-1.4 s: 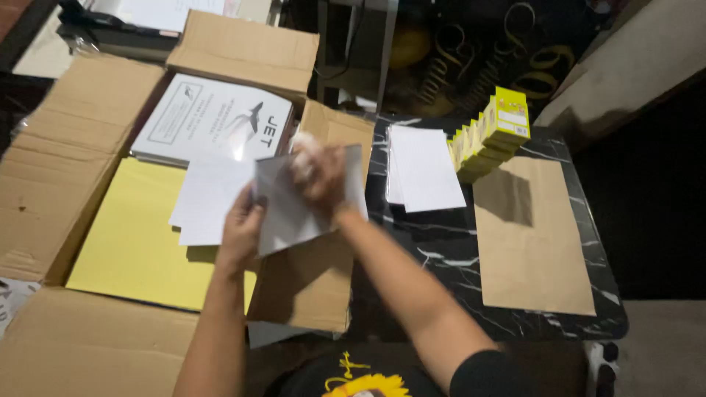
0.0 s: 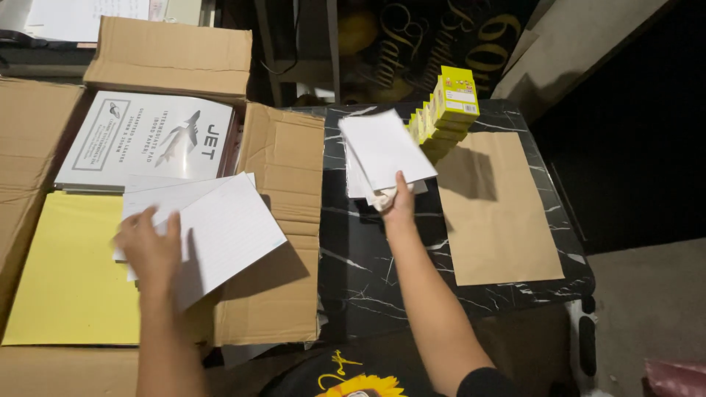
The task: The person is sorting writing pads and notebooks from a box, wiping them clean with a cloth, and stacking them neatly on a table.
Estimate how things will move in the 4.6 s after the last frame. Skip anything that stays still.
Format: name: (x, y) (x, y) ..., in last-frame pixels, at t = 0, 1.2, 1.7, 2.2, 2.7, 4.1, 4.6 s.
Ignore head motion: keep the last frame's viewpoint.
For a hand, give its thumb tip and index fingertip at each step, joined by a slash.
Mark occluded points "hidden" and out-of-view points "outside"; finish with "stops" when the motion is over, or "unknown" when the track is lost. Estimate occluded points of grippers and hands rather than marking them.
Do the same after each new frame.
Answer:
white wiping cloth: (382, 200) (383, 182) (411, 154) (415, 174) hidden (429, 216) (427, 197)
small white writing pad: (218, 237) (309, 194) (359, 212) (358, 210) (358, 173) (364, 163) (369, 160)
small Grade 2 writing pad: (160, 198) (160, 198) (160, 198) (160, 198) (160, 198) (160, 198) (177, 229)
left hand: (179, 217)/(157, 211) (282, 206)/(283, 195) (346, 214)/(350, 199) (329, 210)/(332, 192) (341, 190)/(345, 174) (294, 157)/(293, 146) (140, 232)/(108, 237)
right hand: (399, 171)/(398, 167) (367, 175)/(369, 166) (397, 169)/(405, 151) (413, 165)/(414, 157) (400, 165)/(379, 157) (427, 171)/(425, 155) (433, 175)/(449, 171)

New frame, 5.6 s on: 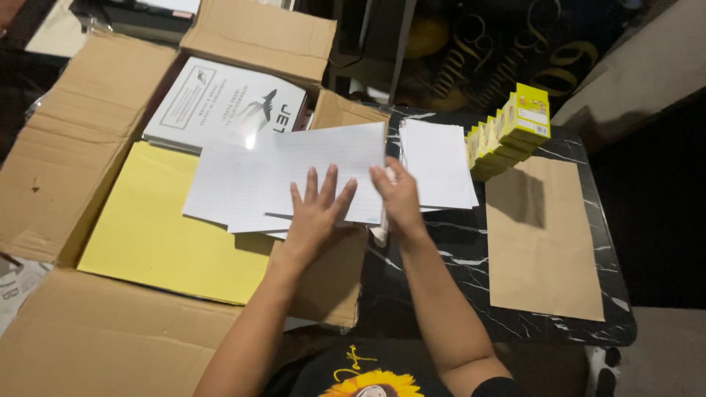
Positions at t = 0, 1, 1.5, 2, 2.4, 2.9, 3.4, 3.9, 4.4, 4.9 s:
white wiping cloth: (382, 226) (369, 147) (404, 154) (451, 220) (407, 198) (453, 153) (419, 201) (477, 237) (434, 220) (400, 208)
small Grade 2 writing pad: (329, 174) (375, 179) (385, 168) (417, 151) (478, 168) (469, 182) (456, 195) (426, 206) (458, 157) (458, 157)
small Grade 2 writing pad: (252, 193) (252, 193) (252, 193) (252, 193) (252, 193) (252, 193) (252, 193) (252, 193) (284, 185) (328, 192)
left hand: (359, 227)/(353, 180) (349, 197)/(360, 180) (352, 189)/(360, 168) (350, 146)/(354, 140) (397, 165)/(408, 145) (406, 211)/(412, 162) (401, 223)/(405, 176) (309, 138)/(335, 137) (244, 181)/(220, 182) (278, 187)/(282, 174)
right hand: (370, 167)/(365, 160) (372, 166)/(374, 145) (403, 156)/(402, 138) (471, 176)/(456, 162) (399, 206)/(408, 182) (449, 152)/(455, 141) (439, 164)/(466, 135) (464, 201)/(454, 189) (458, 202)/(449, 200) (388, 172)/(386, 164)

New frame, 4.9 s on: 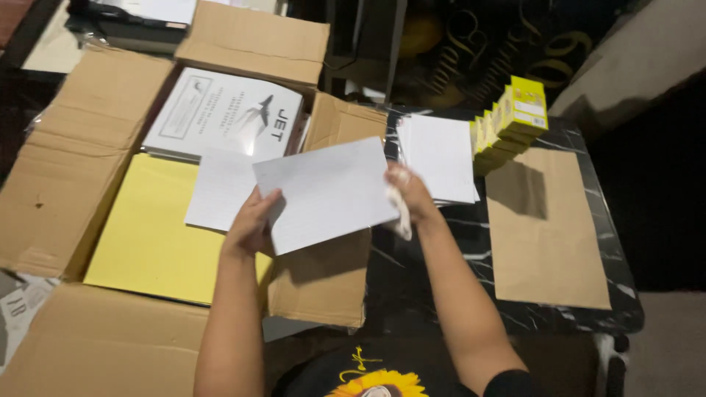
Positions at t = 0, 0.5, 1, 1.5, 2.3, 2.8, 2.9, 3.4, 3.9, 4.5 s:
white wiping cloth: (399, 207) (402, 161) (395, 165) (396, 165) (450, 182) (425, 235) (414, 245) (413, 186) (386, 202) (424, 177)
small Grade 2 writing pad: (327, 194) (370, 202) (393, 208) (384, 179) (403, 185) (446, 201) (445, 185) (424, 205) (413, 197) (413, 211)
left hand: (276, 191)/(280, 178) (333, 182)/(344, 177) (351, 188)/(360, 186) (334, 170)/(345, 163) (345, 169)/(354, 166) (365, 155)/(399, 166) (388, 185)/(399, 171) (393, 219)/(390, 179) (374, 213)/(374, 174) (376, 223)/(383, 182)
right hand: (386, 171)/(384, 164) (388, 160)/(404, 135) (399, 154)/(399, 158) (385, 171)/(404, 147) (457, 160)/(455, 156) (414, 221)/(435, 221) (395, 243)/(416, 239) (416, 179)/(411, 153) (401, 188)/(403, 161) (421, 143)/(424, 127)

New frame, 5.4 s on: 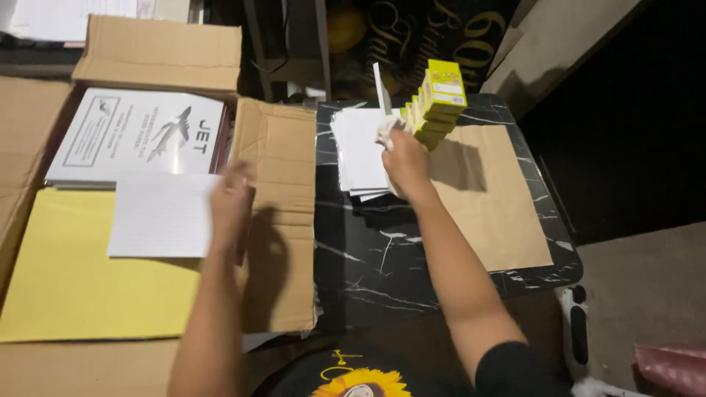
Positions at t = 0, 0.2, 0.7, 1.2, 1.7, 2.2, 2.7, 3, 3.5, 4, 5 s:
white wiping cloth: (388, 131) (364, 139) (306, 186) (309, 138) (317, 165) (379, 175) (303, 211) (348, 139) (361, 109) (338, 180) (334, 181)
small Grade 2 writing pad: (383, 101) (377, 134) (383, 140) stops
small Grade 2 writing pad: (168, 215) (180, 218) (210, 220) (276, 206) (306, 201) (320, 193) (318, 148) (335, 182) (347, 194) (345, 181) (343, 198)
left hand: (240, 176)/(246, 163) (163, 199)/(148, 188) (170, 220)/(139, 228) (248, 205)/(251, 202) (284, 197)/(290, 185) (275, 170)/(277, 158) (291, 156)/(316, 152) (314, 166)/(338, 168) (322, 180)/(341, 181) (318, 176)/(339, 179) (305, 183)/(334, 183)
right hand: (385, 148)/(386, 138) (367, 148)/(369, 137) (297, 168)/(297, 166) (310, 158)/(303, 159) (317, 183)/(326, 161) (378, 152)/(376, 146) (315, 206)/(310, 190) (321, 171)/(316, 140) (338, 132)/(347, 103) (333, 183)/(344, 192) (351, 197)/(335, 172)

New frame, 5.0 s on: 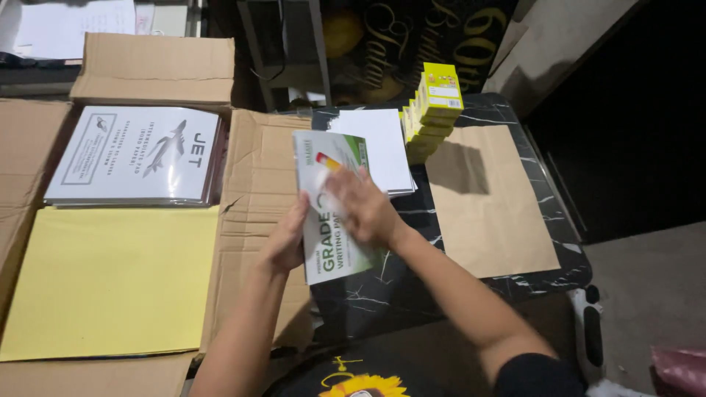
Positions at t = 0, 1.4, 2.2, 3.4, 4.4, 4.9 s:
white wiping cloth: (327, 190) (405, 211) hidden (349, 198) (335, 137) (331, 133)
small Grade 2 writing pad: (336, 206) (347, 167) (375, 153) stops
plastic-wrapped JET paper pad: (135, 154) (135, 154) (116, 158) (226, 181) (319, 228) (315, 224)
left hand: (298, 193)/(329, 191) (306, 165)/(312, 172) (208, 200)/(195, 173) (258, 223)/(265, 197) (297, 235)/(301, 228) (293, 234)/(295, 219)
right hand: (344, 205)/(327, 181) (381, 193)/(378, 173) (343, 172)/(361, 169) (308, 168)/(303, 169) (328, 162)/(341, 132) (320, 161)/(330, 130)

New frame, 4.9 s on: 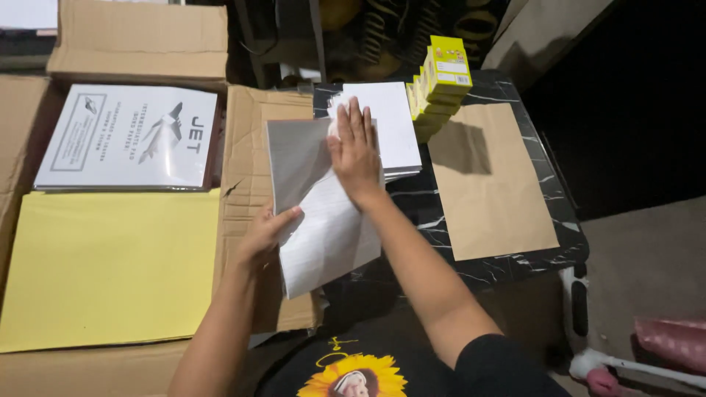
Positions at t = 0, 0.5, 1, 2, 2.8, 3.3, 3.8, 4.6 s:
white wiping cloth: (338, 110) (341, 127) (332, 152) (310, 208) (285, 242) (284, 183) (289, 182) (280, 164)
plastic-wrapped JET paper pad: (324, 204) (319, 196) (303, 179) (261, 129) (278, 175) (306, 190) (315, 201) (277, 175)
left hand: (297, 215)/(298, 200) (291, 207)/(295, 198) (270, 189)/(289, 188) (244, 177)/(281, 159) (218, 159)/(268, 138) (263, 176)/(299, 171) (272, 187)/(298, 180) (223, 166)/(255, 140)
right hand: (326, 140)/(336, 107) (335, 143)/(345, 114) (328, 169)/(333, 140) (323, 184)/(328, 160) (292, 248)/(290, 232) (293, 178)/(294, 151) (287, 160)/(289, 127) (292, 183)/(294, 149)

